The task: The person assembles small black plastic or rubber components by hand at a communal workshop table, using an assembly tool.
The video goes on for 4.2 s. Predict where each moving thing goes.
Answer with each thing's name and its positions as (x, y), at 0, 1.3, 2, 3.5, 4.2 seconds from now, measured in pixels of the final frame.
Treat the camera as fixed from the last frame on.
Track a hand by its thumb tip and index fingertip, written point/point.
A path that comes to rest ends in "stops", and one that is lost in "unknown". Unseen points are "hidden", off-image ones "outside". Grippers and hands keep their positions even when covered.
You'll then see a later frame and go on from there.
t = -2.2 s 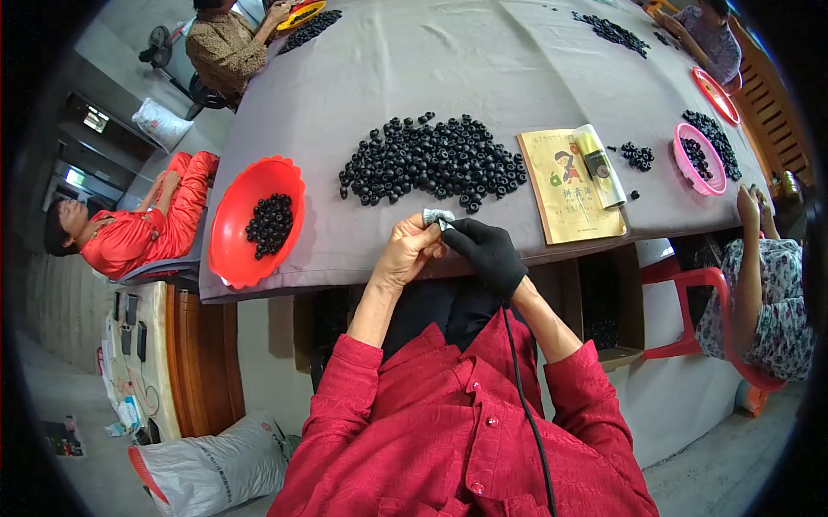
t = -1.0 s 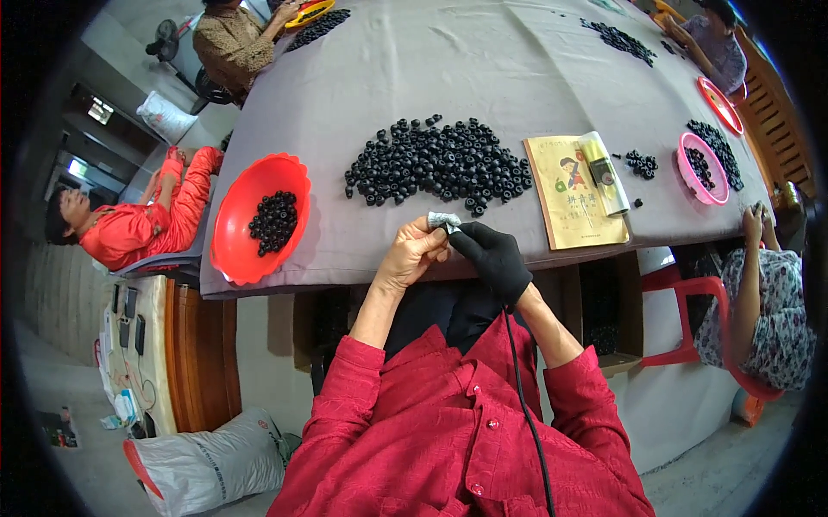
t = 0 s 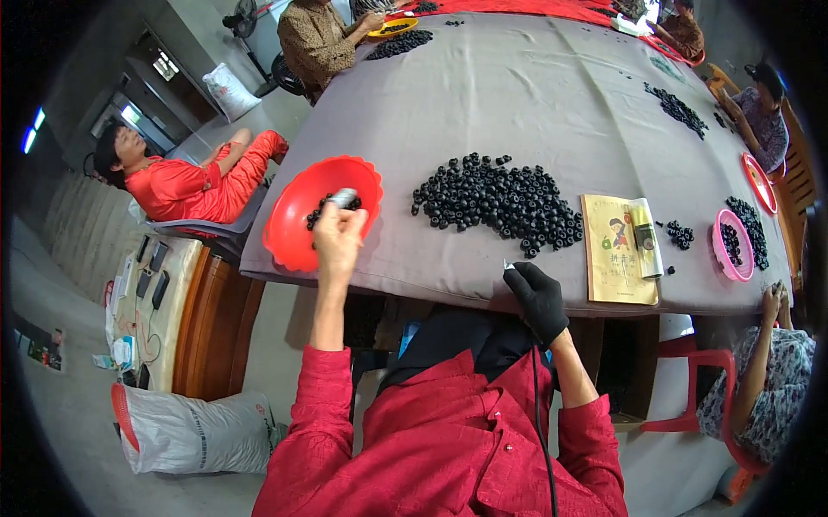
left hand: (367, 212)/(362, 202) (495, 260)/(489, 255) (506, 264)/(511, 264) (498, 259)/(506, 257) (498, 262)/(505, 263)

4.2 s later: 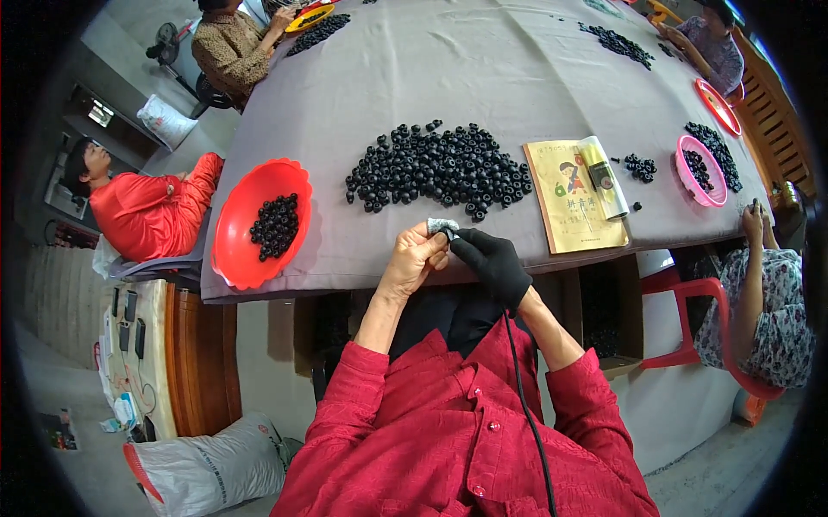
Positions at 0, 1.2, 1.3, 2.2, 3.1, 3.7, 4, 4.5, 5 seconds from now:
small black rubber ring: hidden hidden hidden hidden (369, 203) (439, 230) stops
left hand: (446, 233)/(453, 232) (441, 232)/(451, 228) (442, 233)/(452, 228) (317, 223)/(313, 211) (373, 210)/(363, 201) (440, 234)/(442, 226) stops

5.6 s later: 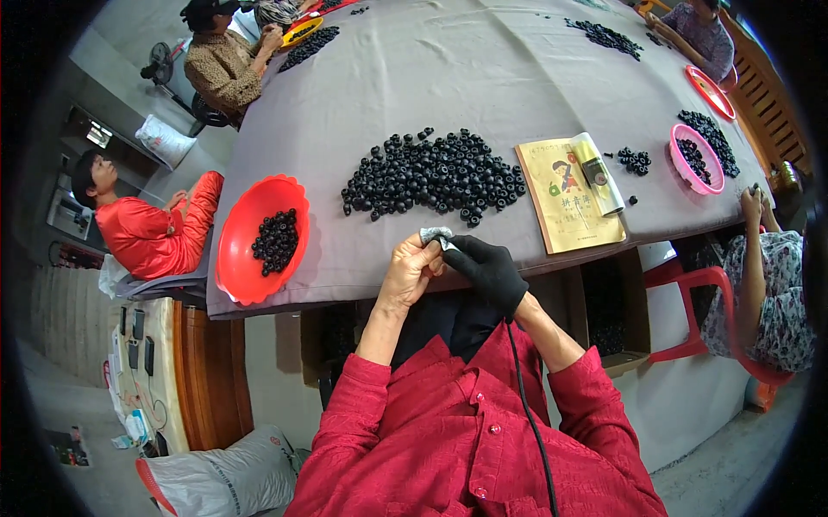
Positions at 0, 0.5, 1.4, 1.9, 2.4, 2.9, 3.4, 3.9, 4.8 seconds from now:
left hand: (437, 241)/(446, 237) (437, 240)/(446, 237) (437, 241)/(446, 240) (436, 242)/(445, 240) (436, 243)/(445, 239) (431, 243)/(442, 239) (432, 244)/(442, 242) (431, 240)/(440, 234) (334, 229)/(330, 221)

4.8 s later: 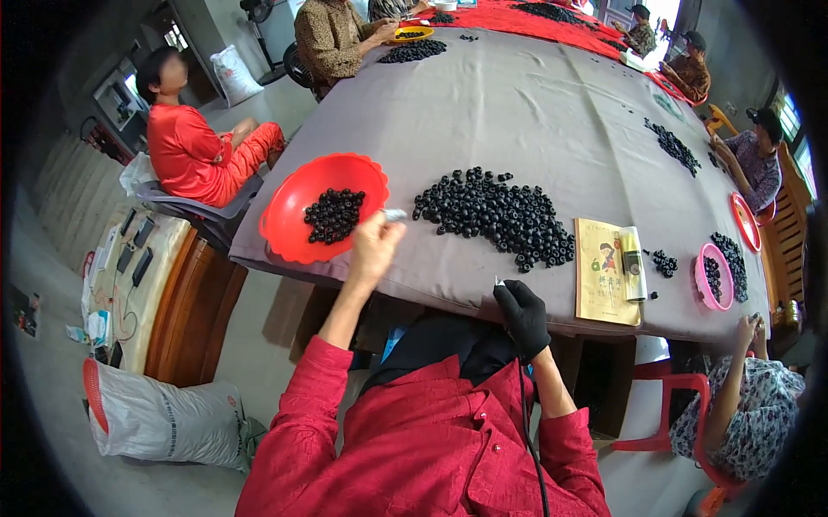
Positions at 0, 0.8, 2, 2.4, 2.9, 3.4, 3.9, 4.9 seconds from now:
small black rubber ring: hidden (447, 234) (491, 260) (491, 260) (499, 267) stops
left hand: (401, 226)/(400, 217) (450, 237)/(446, 237) (492, 264)/(498, 253) (493, 262)/(496, 254) (498, 270)/(505, 265) (499, 269)/(505, 266) (500, 271)/(506, 268) (498, 274)/(503, 276)

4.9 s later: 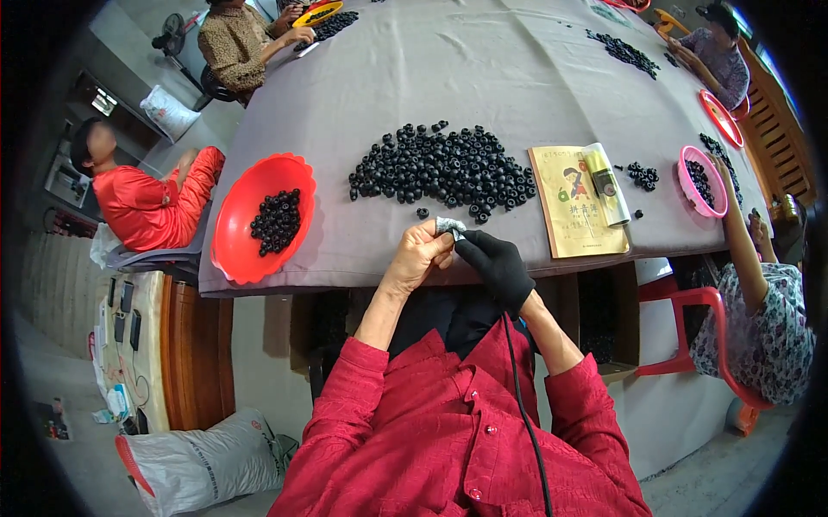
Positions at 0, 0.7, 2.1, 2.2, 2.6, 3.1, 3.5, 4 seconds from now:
left hand: (454, 233)/(460, 234) (448, 232)/(458, 226) (450, 235)/(458, 234) (451, 235)/(459, 235) (452, 235)/(459, 234) (449, 236)/(459, 231) (444, 233)/(455, 227) (346, 237)/(347, 224)
right hand: (464, 245)/(460, 235) (464, 250)/(458, 244) (463, 247)/(458, 240) (463, 247)/(458, 240) (462, 247)/(458, 243) (462, 252)/(457, 251) stops

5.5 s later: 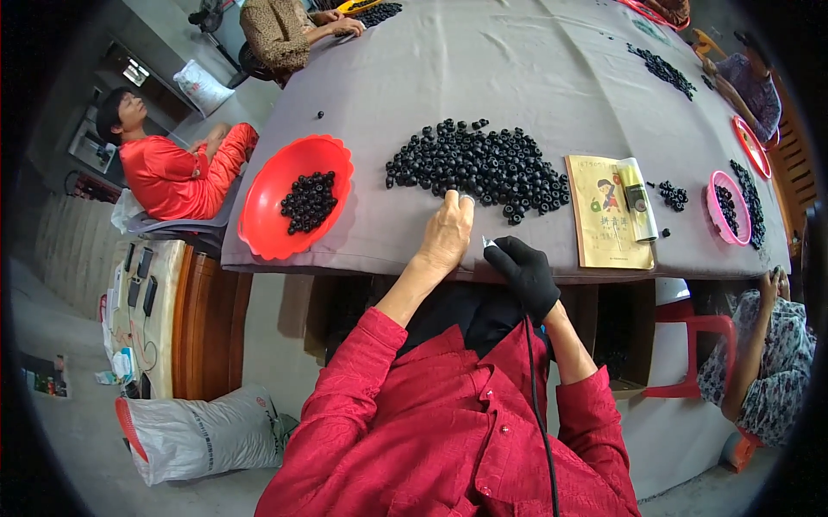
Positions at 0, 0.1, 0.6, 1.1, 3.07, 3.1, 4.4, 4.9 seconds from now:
small metal blade tool: (488, 243) (487, 243) (496, 234) (511, 227) (492, 231) (492, 231) (491, 235) (488, 238)
left hand: (467, 213)/(464, 210) (466, 214)/(463, 209) (482, 214)/(485, 222) (481, 221)/(486, 219) (487, 228)/(497, 229) (487, 228)/(497, 229) (481, 227)/(493, 226) (479, 227)/(491, 224)
right hand: (491, 253)/(490, 248) (493, 253)/(492, 249) (499, 245)/(495, 243) (507, 238)/(505, 232) (495, 241)/(494, 229) (496, 241)/(494, 229) (494, 245)/(491, 236) (493, 248)/(492, 243)

